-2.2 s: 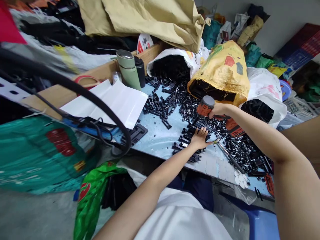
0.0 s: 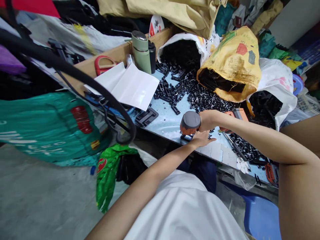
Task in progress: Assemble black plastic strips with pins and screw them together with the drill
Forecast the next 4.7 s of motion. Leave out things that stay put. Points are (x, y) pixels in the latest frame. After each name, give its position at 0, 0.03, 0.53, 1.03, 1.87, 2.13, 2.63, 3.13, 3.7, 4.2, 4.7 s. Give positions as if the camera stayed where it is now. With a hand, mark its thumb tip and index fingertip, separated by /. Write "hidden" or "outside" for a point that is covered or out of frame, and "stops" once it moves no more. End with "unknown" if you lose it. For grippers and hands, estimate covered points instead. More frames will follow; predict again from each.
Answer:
orange and gray cordless drill: (202, 122) (202, 121) (241, 114) (244, 112) (239, 121) (237, 124) (230, 132) (235, 127) (229, 137) (274, 160) (281, 162)
bunch of assembled black plastic strips: (189, 137) (189, 137) (189, 137) (189, 137) (189, 137) (189, 137) (189, 137) (189, 137) (189, 137) (189, 137) (210, 129)
left hand: (216, 138)/(211, 124) (216, 138)/(211, 124) (200, 148)/(203, 132) (201, 147)/(203, 132) (201, 147)/(202, 131) (201, 147)/(202, 131) (201, 147)/(202, 130) (201, 147)/(202, 130) (199, 147)/(201, 132) (199, 146)/(200, 132) (194, 142)/(194, 136)
right hand: (201, 130)/(202, 128) (201, 130)/(202, 128) (227, 119)/(225, 117) (233, 118)/(233, 118) unknown

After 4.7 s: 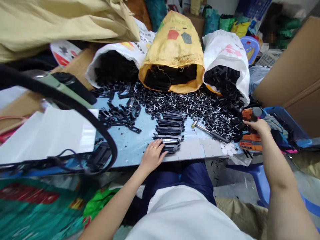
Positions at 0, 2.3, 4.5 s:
left hand: (165, 151)/(164, 145) (118, 181)/(112, 177) (138, 98)/(131, 99)
right hand: (244, 121)/(252, 123) (145, 178)/(146, 172) (195, 147)/(192, 143)

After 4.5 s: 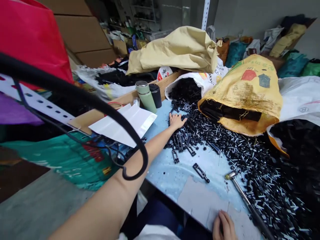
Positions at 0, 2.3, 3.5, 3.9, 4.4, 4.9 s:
yellow woven sack: (244, 93) (246, 92) (242, 100) stops
black plastic channel strip: hidden hidden hidden (202, 155) (218, 184) (219, 203)
short black slotted plastic link: hidden hidden (191, 169) (188, 187) (194, 183) (187, 186)
left hand: (186, 119)/(181, 117) (188, 213)/(190, 188) (187, 175)/(186, 171) (183, 192)/(183, 189) (193, 188)/(196, 183) (187, 187)/(191, 184)
right hand: (218, 216)/(217, 208) (248, 111)/(259, 109) (229, 177)/(228, 167) (203, 163)/(205, 156) (209, 193)/(213, 179) (218, 213)/(221, 202)

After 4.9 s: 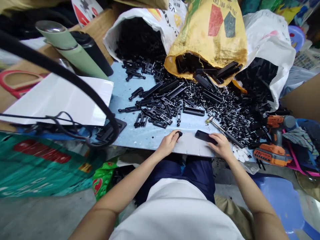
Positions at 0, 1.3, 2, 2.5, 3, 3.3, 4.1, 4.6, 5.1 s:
black plastic channel strip: (206, 137) (202, 139) (198, 135) (196, 132) (192, 145) (189, 141) (185, 140) stops
short black slotted plastic link: (178, 135) (191, 137) (193, 136) (194, 132) hidden hidden hidden hidden hidden
left hand: (179, 134)/(181, 133) (194, 136)/(198, 130) (192, 135)/(197, 125) (191, 129)/(194, 123) (188, 143)/(197, 141) (186, 140)/(192, 136) (197, 157)/(195, 141) (197, 156)/(194, 142) (201, 151)/(197, 142)
right hand: (206, 142)/(207, 136) (201, 136)/(199, 123) (195, 139)/(196, 124) (191, 134)/(194, 120) (252, 111)/(254, 106) (253, 104)/(250, 106) (201, 153)/(203, 151) (200, 153)/(202, 150) (204, 149)/(206, 147)

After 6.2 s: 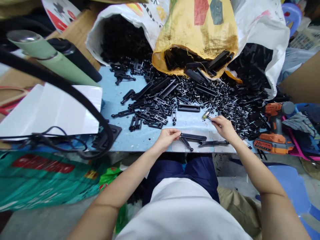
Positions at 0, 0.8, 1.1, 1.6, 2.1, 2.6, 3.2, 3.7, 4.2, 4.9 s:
small hammer: (221, 127) (221, 127) (221, 127) (221, 124) (218, 142) (231, 122) stops
black plastic channel strip: (193, 137) (193, 137) (193, 138) (190, 135) (190, 136) (196, 136) (217, 170) (193, 110) (190, 111) (190, 111)
long black plastic link arm: (214, 143) (209, 141) (209, 142) (209, 136) (211, 136) (204, 137) hidden hidden hidden hidden
black plastic channel strip: hidden hidden hidden hidden hidden hidden hidden (198, 95) (194, 134) (195, 129)
short black slotted plastic link: hidden hidden hidden hidden hidden hidden hidden hidden (170, 115) (186, 130)
left hand: (184, 133)/(182, 133) (202, 149)/(202, 136) (201, 147)/(202, 137) (198, 141)/(197, 131) (198, 141)/(198, 130) (196, 140)/(193, 130) (202, 170)/(216, 154) (194, 114)/(190, 108) (171, 117)/(174, 118) (185, 131)/(188, 124)
right hand: (212, 122)/(209, 121) (206, 141)/(203, 140) (206, 147)/(203, 140) (216, 121)/(218, 122) (217, 141)/(221, 146) (205, 138)/(212, 132) (212, 147)/(198, 138) (200, 101)/(196, 93) (190, 138)/(188, 130) (191, 133)/(188, 122)

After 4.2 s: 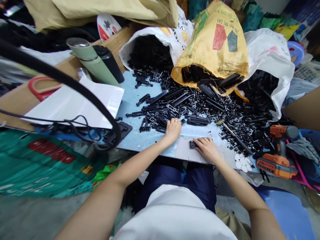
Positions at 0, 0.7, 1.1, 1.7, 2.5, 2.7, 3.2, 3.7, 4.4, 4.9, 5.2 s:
black plastic channel strip: (198, 145) (201, 140) (202, 140) (202, 150) (194, 145) (193, 145) (191, 147) (188, 148) (191, 141) stops
short black slotted plastic link: (177, 123) (192, 140) (197, 140) hidden hidden hidden hidden hidden (182, 148) stops
long black plastic link arm: hidden hidden hidden hidden (222, 139) (221, 142) (206, 156) (207, 155) (214, 154) hidden hidden
left hand: (179, 125)/(181, 126) (192, 141)/(195, 134) (196, 139)/(200, 132) (193, 146)/(200, 144) (206, 146)/(206, 136) (199, 149)/(202, 144) (200, 150)/(200, 144) (200, 159)/(197, 151) (209, 112)/(207, 113) (199, 112)/(200, 113) unknown
right hand: (194, 147)/(192, 140) (197, 143)/(195, 132) (198, 144)/(198, 130) (246, 111)/(245, 108) (234, 143)/(232, 143) (219, 141)/(225, 139) (208, 162)/(211, 159) (208, 158)/(210, 154) (218, 137)/(218, 136) unknown

